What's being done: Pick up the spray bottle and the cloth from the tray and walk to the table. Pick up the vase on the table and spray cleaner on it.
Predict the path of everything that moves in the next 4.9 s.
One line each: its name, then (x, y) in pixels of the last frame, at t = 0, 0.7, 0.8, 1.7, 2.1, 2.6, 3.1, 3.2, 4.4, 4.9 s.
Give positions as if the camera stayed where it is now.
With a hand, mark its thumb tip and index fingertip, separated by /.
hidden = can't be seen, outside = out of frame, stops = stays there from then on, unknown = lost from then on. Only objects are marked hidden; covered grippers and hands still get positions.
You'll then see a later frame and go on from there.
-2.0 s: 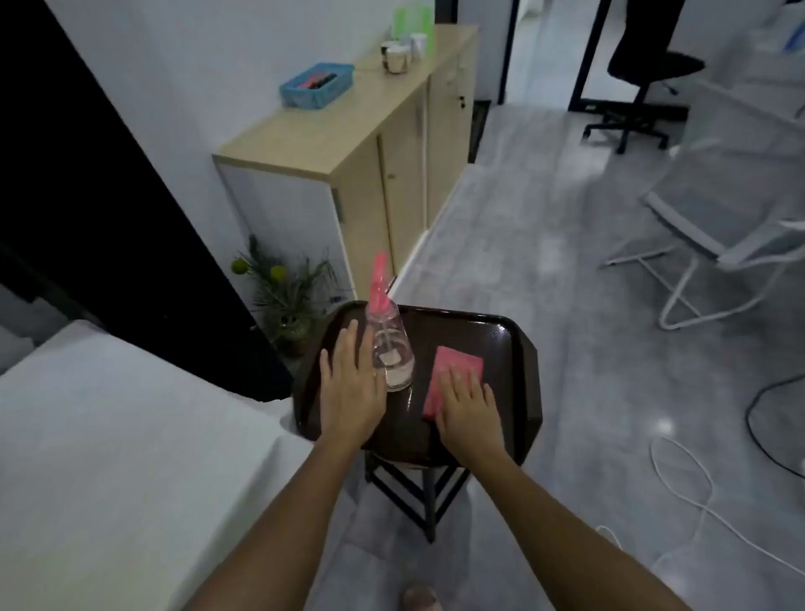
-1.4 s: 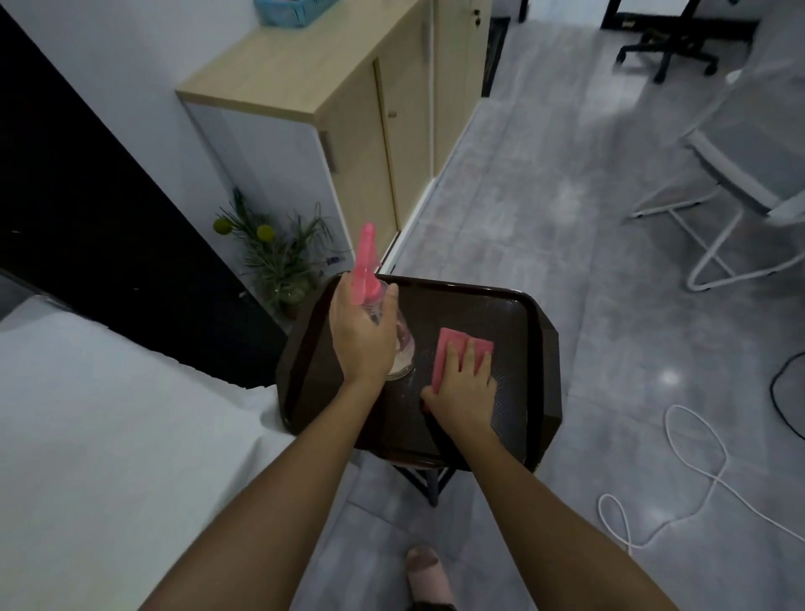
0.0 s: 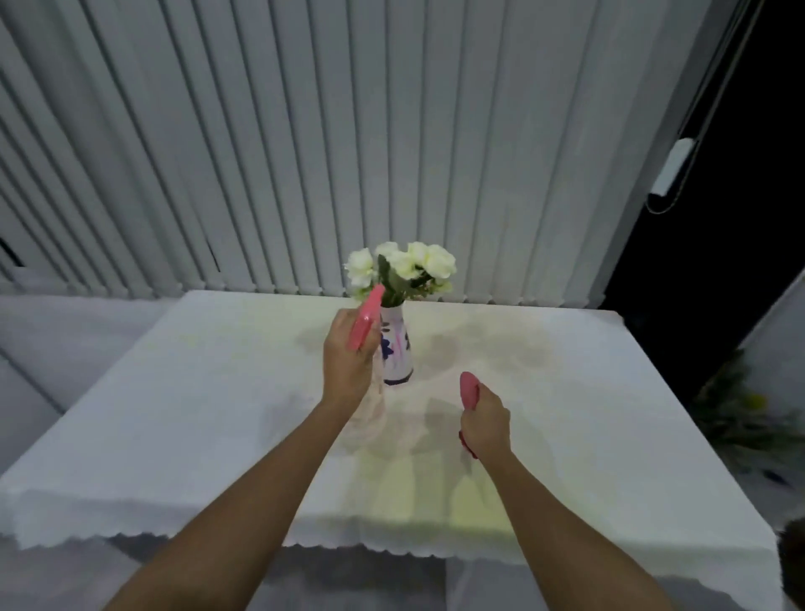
clear spray bottle with pink trigger: (366, 372) (310, 340) (308, 338) (300, 327) (288, 305) (274, 261) (252, 247) (257, 239) (273, 260) (275, 260)
pink cloth: (469, 403) (461, 374) (456, 369) (426, 355) stops
blue and white vase with white flowers: (395, 328) (395, 328) (395, 328) (384, 321) (377, 227) (378, 166) (387, 145) (382, 143) (369, 157) (358, 145)
left hand: (372, 323)/(373, 322) (306, 306)/(306, 307) (302, 306)/(302, 307) (304, 303)/(301, 287) (306, 251)/(310, 234) (316, 195)/(325, 174) (288, 163)/(298, 142) (292, 155)/(302, 136) (328, 192)/(342, 193) (324, 192)/(336, 174)
right hand: (478, 411)/(463, 398) (460, 409)/(466, 378) (447, 400)/(462, 377) (375, 367)/(395, 342) (376, 290)/(376, 268) (382, 233)/(376, 221) (411, 198)/(378, 199) (404, 196)/(371, 194) (355, 220)/(384, 197) (369, 217)/(369, 204)

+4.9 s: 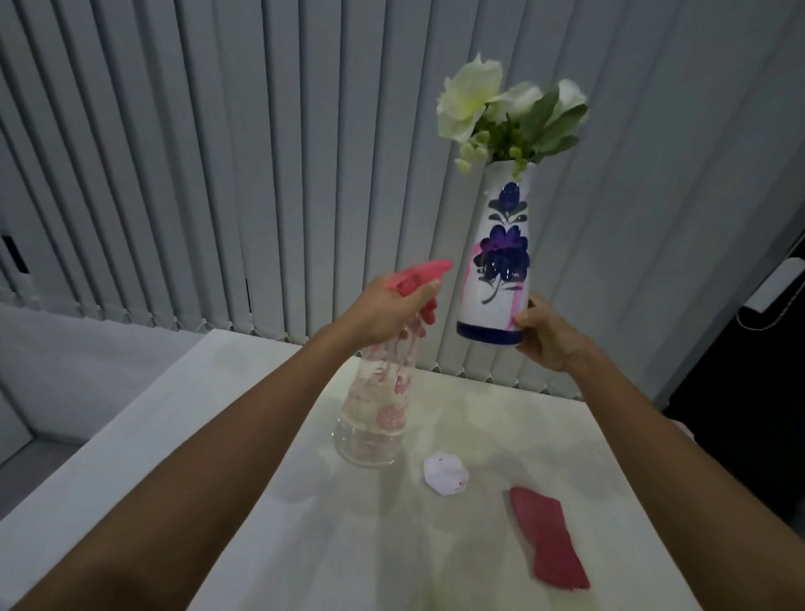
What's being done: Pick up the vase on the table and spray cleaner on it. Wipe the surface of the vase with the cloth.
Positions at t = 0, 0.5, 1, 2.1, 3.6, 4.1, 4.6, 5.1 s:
clear spray bottle with pink trigger: (385, 372) (336, 411) stops
pink cloth: (548, 537) (548, 537) (548, 537) (548, 537) (553, 367) (542, 343) (534, 343) (551, 328)
blue and white vase with white flowers: (501, 239) (476, 386) (462, 424) (461, 433) (499, 335) (493, 340) (486, 346) (497, 358)
left hand: (439, 281)/(450, 259) (351, 346)/(353, 328) (328, 373)/(323, 362) (441, 431)/(419, 413) (502, 301)/(495, 309) (494, 305)/(488, 314) (485, 315)/(487, 320) (496, 322)/(499, 325)
right hand: (504, 328)/(479, 297) (444, 439)/(472, 403) (435, 471)/(464, 439) (506, 507)/(511, 481) (534, 351)/(524, 328) (528, 338)/(522, 311) (519, 343)/(515, 312) (526, 329)/(530, 292)

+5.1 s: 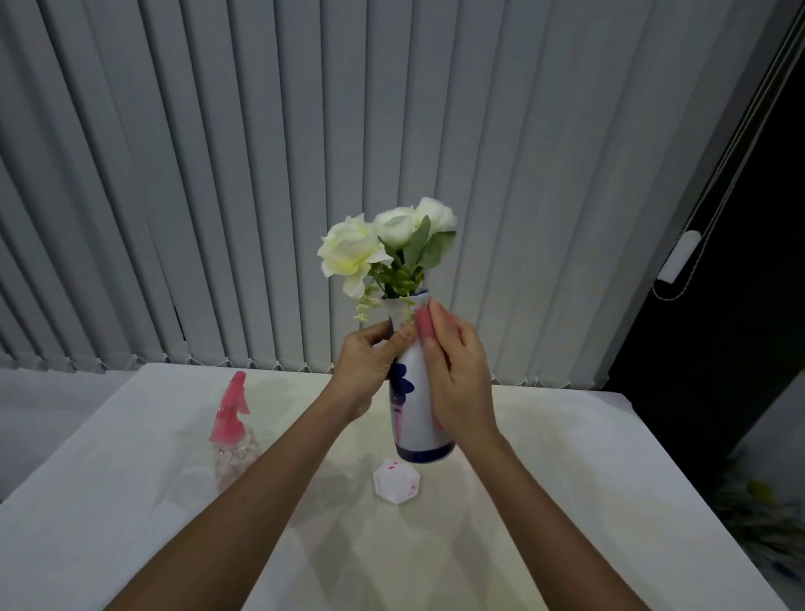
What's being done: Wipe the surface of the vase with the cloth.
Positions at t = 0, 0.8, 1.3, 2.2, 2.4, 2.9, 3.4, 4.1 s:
pink cloth: (426, 328) (452, 359) (446, 334) (427, 347) (419, 310) (419, 333) (419, 381) (420, 351)
blue and white vase with white flowers: (413, 359) (421, 313) (404, 293) (387, 294) (393, 299) (395, 306) (382, 302) (384, 302)
left hand: (408, 324)/(415, 326) (418, 276)/(411, 277) (402, 279)/(400, 263) (394, 263)/(389, 265) (404, 269)/(400, 274) (397, 273)/(400, 275) (377, 270)/(378, 269) (377, 269)/(382, 269)
right hand: (430, 328)/(430, 292) (397, 394)/(461, 324) (445, 310)/(440, 287) (428, 338)/(433, 301) (424, 296)/(431, 260) (424, 317)/(434, 282) (423, 361)/(425, 331) (422, 338)/(423, 304)

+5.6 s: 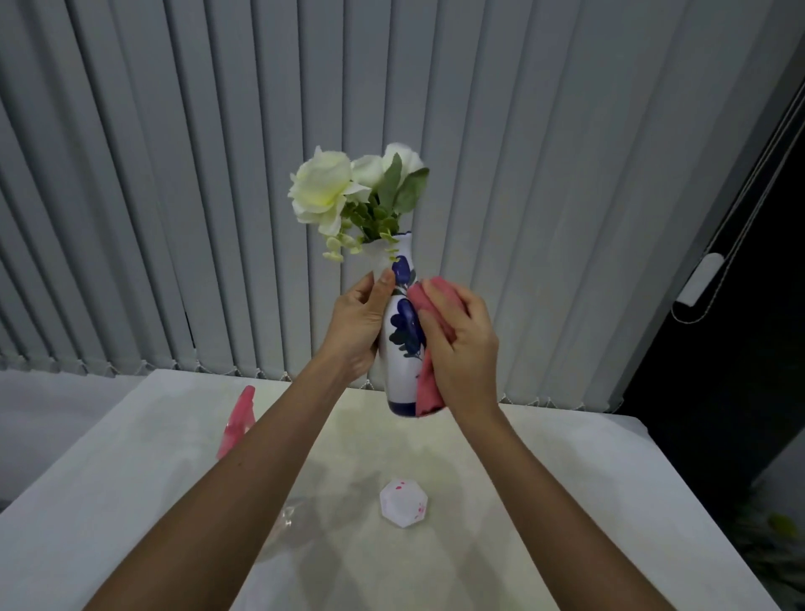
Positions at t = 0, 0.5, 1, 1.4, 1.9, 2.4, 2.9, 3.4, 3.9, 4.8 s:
pink cloth: (430, 346) (432, 357) (429, 406) (443, 401) (448, 381) (455, 384) (449, 366) (440, 333) (458, 336) (458, 395)
blue and white vase with white flowers: (400, 309) (399, 323) (392, 314) (412, 313) (407, 304) (402, 303) (408, 308) (417, 326) (414, 337) (416, 322)
left hand: (389, 268)/(406, 279) (397, 281)/(410, 292) (380, 274)/(393, 280) (400, 270)/(412, 280) (404, 271)/(399, 294) (389, 268)/(401, 273) (392, 268)/(408, 271) (410, 286)/(425, 284) (396, 298)/(411, 299) (397, 279)/(417, 284)
right hand: (425, 305)/(427, 276) (425, 325)/(421, 297) (435, 370)/(436, 342) (402, 400)/(439, 339) (404, 392)/(463, 330) (459, 354)/(452, 331) (458, 324)/(458, 299) (447, 289)/(448, 267) (471, 299)/(468, 278) (411, 414)/(454, 348)

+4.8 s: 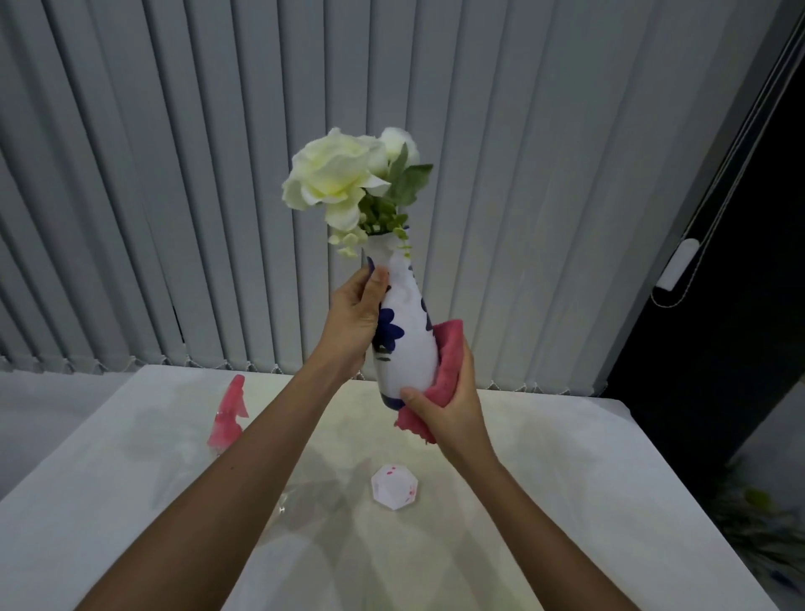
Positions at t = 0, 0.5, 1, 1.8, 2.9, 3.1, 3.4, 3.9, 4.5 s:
pink cloth: (440, 375) (441, 363) (450, 373) (438, 311) (433, 286) (450, 320) (445, 383) (440, 397) (442, 333)
blue and white vase with white flowers: (399, 306) (414, 287) (394, 283) (415, 318) (411, 349) (412, 332) (401, 325) (399, 307) (405, 267)
left hand: (380, 265)/(400, 269) (433, 261)/(413, 262) (378, 254)/(390, 259) (410, 283)/(423, 280) (416, 311)/(425, 307) (407, 301)/(419, 299) (396, 292)/(407, 287) (387, 274)/(400, 277) (412, 233)/(401, 256)
right hand: (396, 395)/(436, 330) (397, 373)/(460, 317) (451, 361)/(447, 327) (448, 305)/(439, 269) (426, 288)/(421, 279) (444, 304)/(440, 292) (446, 362)/(438, 342) (436, 367)/(437, 346) (383, 350)/(442, 297)

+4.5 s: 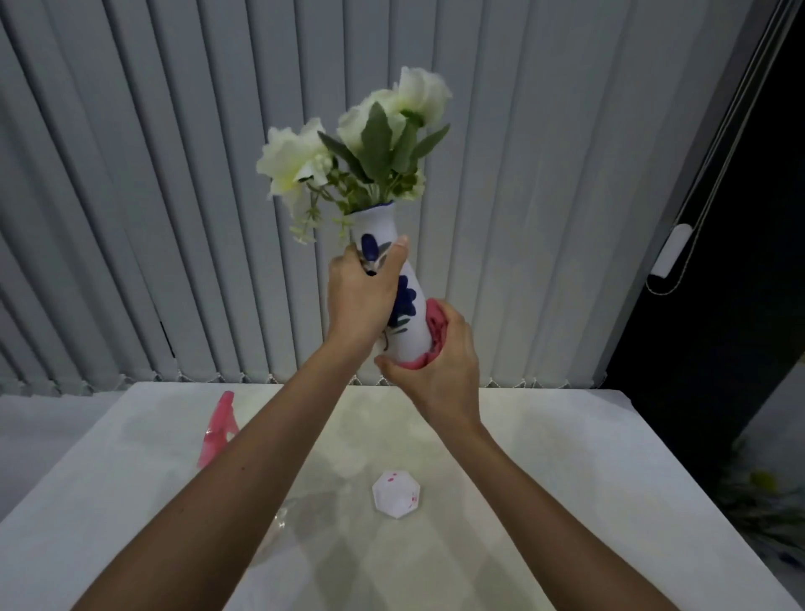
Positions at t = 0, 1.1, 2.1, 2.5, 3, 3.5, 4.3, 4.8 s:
pink cloth: (434, 338) (415, 268) (403, 391) (417, 394) (424, 381) (408, 340) (409, 319) (422, 274)
blue and white vase with white flowers: (391, 271) (397, 318) (371, 309) (369, 301) (387, 294) (361, 294) (374, 318) (397, 333)
left hand: (397, 236)/(387, 260) (376, 273)/(390, 288) (352, 266)/(367, 275) (342, 258)/(367, 267) (359, 249)/(372, 258) (339, 259)/(355, 265) (355, 278)/(364, 279) (385, 290)/(390, 289)
right hand: (373, 359)/(432, 300) (409, 272)/(408, 252) (398, 398)/(374, 397) (427, 354)/(416, 348) (370, 389)/(428, 337) (397, 326)/(392, 301) (398, 319)/(398, 308) (408, 276)/(414, 267)

